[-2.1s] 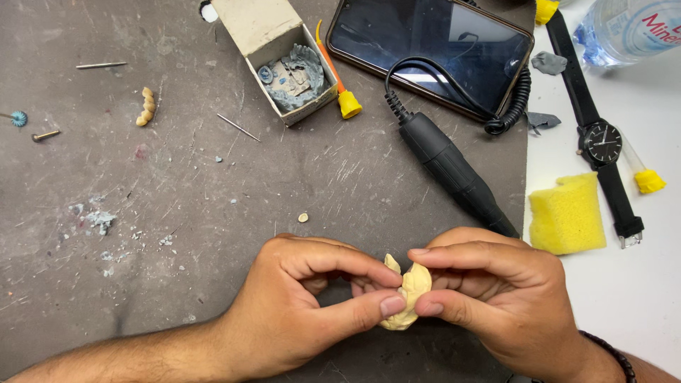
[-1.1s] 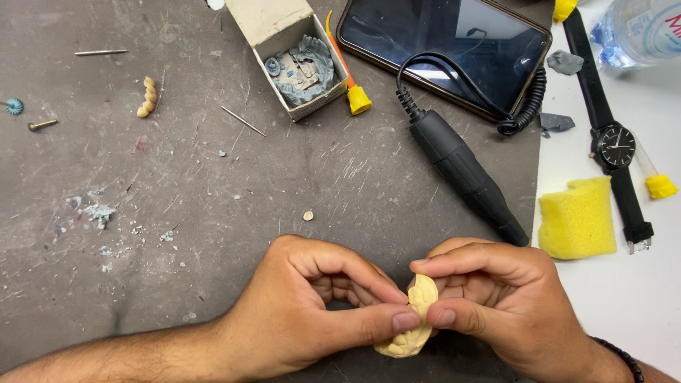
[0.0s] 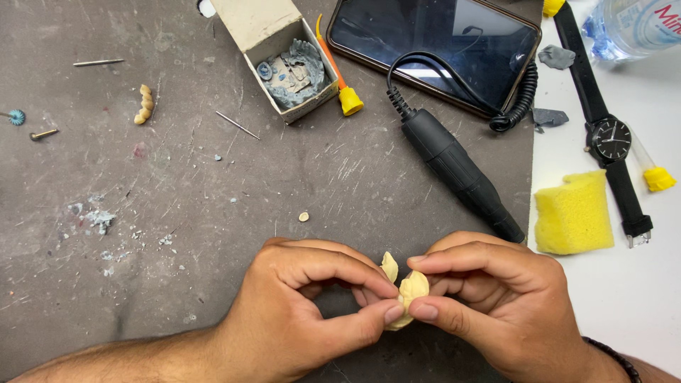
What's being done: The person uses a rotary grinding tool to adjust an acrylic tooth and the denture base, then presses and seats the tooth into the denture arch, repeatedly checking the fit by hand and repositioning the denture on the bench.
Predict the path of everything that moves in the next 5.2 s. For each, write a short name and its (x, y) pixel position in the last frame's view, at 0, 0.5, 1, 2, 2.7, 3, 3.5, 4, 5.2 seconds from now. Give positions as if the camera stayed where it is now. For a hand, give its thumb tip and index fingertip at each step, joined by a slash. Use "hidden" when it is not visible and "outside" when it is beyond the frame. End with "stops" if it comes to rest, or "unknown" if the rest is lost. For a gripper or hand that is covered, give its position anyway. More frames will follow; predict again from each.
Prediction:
yellow dental arch model: (404, 294) (405, 295) (407, 294) (406, 297) (414, 310) (424, 341) (427, 359) (410, 321) (407, 251)
black rotary grinding handpiece: (460, 173) (460, 173) (460, 173) (460, 173) (460, 173) (460, 173) (460, 173) (460, 173) (659, 314)
small acrylic tooth: hidden hidden hidden (400, 301) (404, 285) (400, 295) (401, 314) (384, 269) (414, 319)
left hand: (392, 312)/(388, 298) (393, 317)/(388, 299) (396, 315)/(391, 297) (393, 317)/(392, 297) (384, 298)/(394, 282) (381, 292)/(402, 284) (385, 298)/(412, 305) (368, 266)/(393, 253) (394, 328)/(409, 319)
right hand: (427, 309)/(413, 263) (426, 317)/(414, 267) (428, 317)/(416, 269) (430, 312)/(421, 265) (445, 315)/(436, 268) (447, 337)/(422, 293) (439, 357)/(419, 309) (435, 311)/(416, 278) (602, 343)/(572, 299)

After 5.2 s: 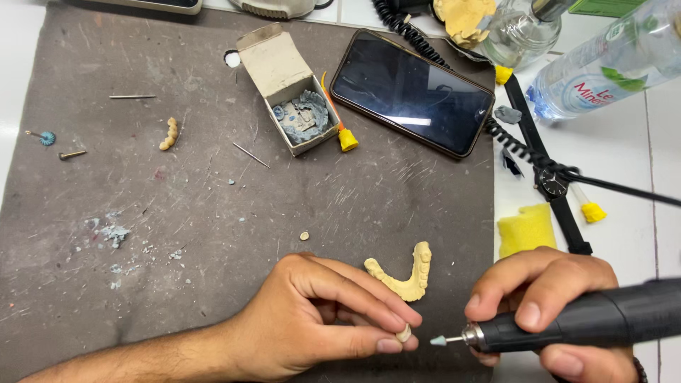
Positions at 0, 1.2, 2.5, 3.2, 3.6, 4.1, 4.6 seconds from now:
black rotary grinding handpiece: (585, 320) (568, 342) (548, 346) (543, 335) (527, 311) (515, 306) (511, 309)
small acrylic tooth: (403, 334) (394, 305) (395, 319) (374, 243) (367, 222) (367, 224) (371, 230)
left hand: (386, 343)/(399, 334) (374, 300)/(390, 300) (375, 323)/(398, 311) (360, 253)/(374, 238) (356, 231)/(367, 216) (357, 234)/(368, 222) (357, 237)/(369, 227)
right hand: (552, 350)/(529, 315) (511, 341)/(504, 320) (480, 349)/(473, 327) (414, 291)/(422, 262) (399, 257)/(413, 236) (392, 253)/(405, 230) (391, 256)/(401, 237)

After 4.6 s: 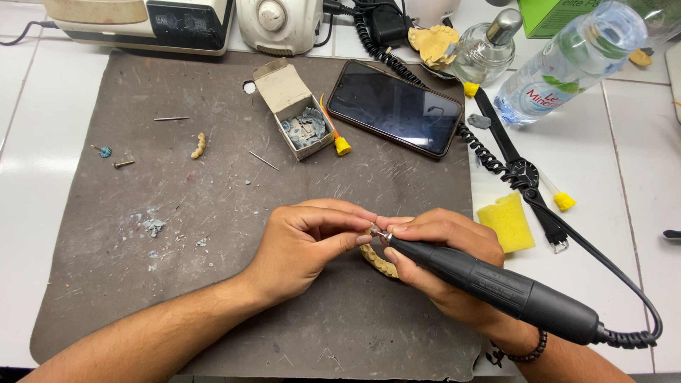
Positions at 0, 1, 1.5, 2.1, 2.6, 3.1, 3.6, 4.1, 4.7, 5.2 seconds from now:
black rotary grinding handpiece: (495, 287) (485, 274) (483, 271) (482, 262) (484, 256) (480, 251) (475, 256) (474, 255) (538, 227) (440, 151)
small acrylic tooth: (372, 230) (368, 229) (368, 230) (368, 230) (368, 232) (368, 232) (368, 233) (368, 233) (379, 276) (379, 291)
left hand: (360, 237)/(370, 227) (356, 237)/(363, 227) (356, 239)/(363, 229) (356, 238)/(364, 228) (358, 239)/(365, 230) (358, 240)/(365, 229) (358, 241)/(365, 231) (357, 240)/(365, 231) (366, 282)/(377, 271) (365, 297)/(376, 290)
right hand: (390, 251)/(397, 231) (386, 249)/(393, 230) (388, 253)/(392, 231) (389, 251)/(395, 230) (391, 253)/(397, 229) (389, 251)/(395, 229) (388, 253)/(394, 231) (389, 252)/(394, 230) (459, 225)/(457, 218) (422, 216)/(441, 180)

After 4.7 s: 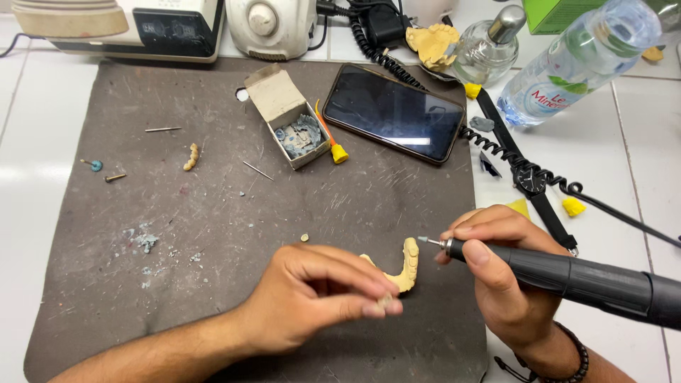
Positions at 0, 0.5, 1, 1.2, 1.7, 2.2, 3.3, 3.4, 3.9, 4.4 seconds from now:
yellow dental arch model: (399, 272) (399, 272) (399, 272) (399, 272) (374, 269) (379, 255) (383, 273) (382, 268) (375, 254) (369, 232)
black rotary grinding handpiece: (569, 279) (451, 175) (412, 201) stops
small acrylic tooth: (385, 302) (385, 320) (352, 219) (351, 210) (355, 229) (366, 229) (382, 271) (382, 268) hidden hidden
left hand: (372, 308)/(383, 297) (371, 326)/(382, 319) (342, 224)/(357, 210) (342, 217)/(356, 200) (345, 235)/(358, 213) (351, 241)/(363, 223) (372, 286)/(370, 269) (372, 284)/(371, 269) (364, 268)/(373, 254) (363, 242)/(375, 221)
right hand: (469, 246)/(466, 239) (429, 232)/(448, 194) (412, 222)/(426, 184) (396, 280)/(400, 232) (382, 272)/(387, 238) (380, 266)/(383, 241) (378, 287)/(395, 265) (381, 286)/(396, 263) (386, 270)/(388, 249) (391, 232)/(387, 211)

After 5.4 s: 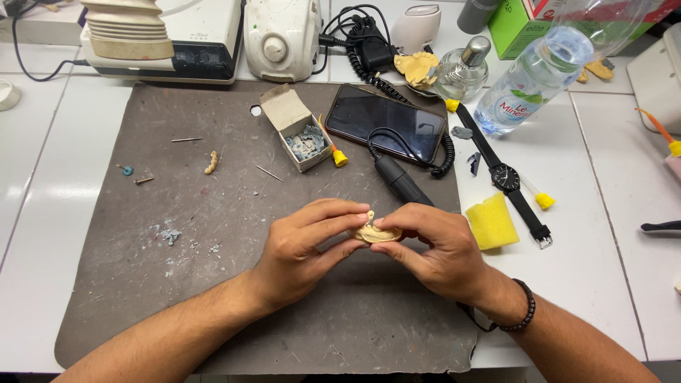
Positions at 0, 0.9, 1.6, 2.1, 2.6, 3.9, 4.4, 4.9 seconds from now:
yellow dental arch model: (375, 231) (371, 223) (376, 252) (375, 257) (378, 245) (390, 201) stops
small acrylic tooth: hidden hidden hidden hidden (313, 227) hidden (325, 178) (332, 190)
left hand: (358, 246)/(364, 211) (363, 238)/(368, 201) (372, 274)/(370, 221) (374, 284)/(369, 229) (364, 269)/(369, 241) (322, 214)/(326, 204) (309, 179)/(323, 168) (323, 191)/(338, 184)
right hand: (379, 250)/(379, 223) (381, 245)/(380, 220) (386, 277)/(396, 244) (388, 286)/(396, 256) (390, 263)/(401, 237) (399, 231)/(409, 207) stops

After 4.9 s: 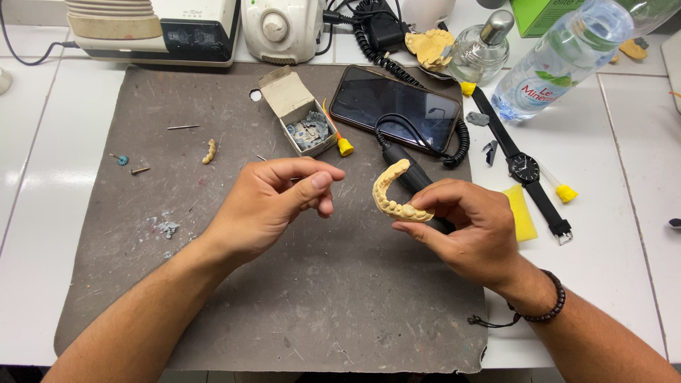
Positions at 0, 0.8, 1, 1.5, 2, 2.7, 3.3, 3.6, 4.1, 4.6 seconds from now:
yellow dental arch model: (394, 197) (384, 204) (381, 213) (379, 222) (379, 223) (382, 226) (383, 237) stops
small acrylic tooth: (335, 181) (350, 206) (359, 214) (381, 234) (380, 233) (382, 236) (388, 245) (384, 249) stops
left hand: (326, 181)/(341, 174) (350, 218)/(358, 196) (360, 238)/(370, 213) (367, 247)/(382, 224) (370, 248)/(380, 226) (368, 250)/(373, 234) (368, 266)/(377, 244) (367, 262)/(372, 246) stops
right hand: (402, 228)/(415, 204) (394, 234)/(403, 210) (390, 241)/(398, 218) (384, 249)/(391, 226) (383, 249)/(391, 227) (385, 252)/(393, 230) (393, 264)/(396, 237) (390, 268)/(391, 241) stops

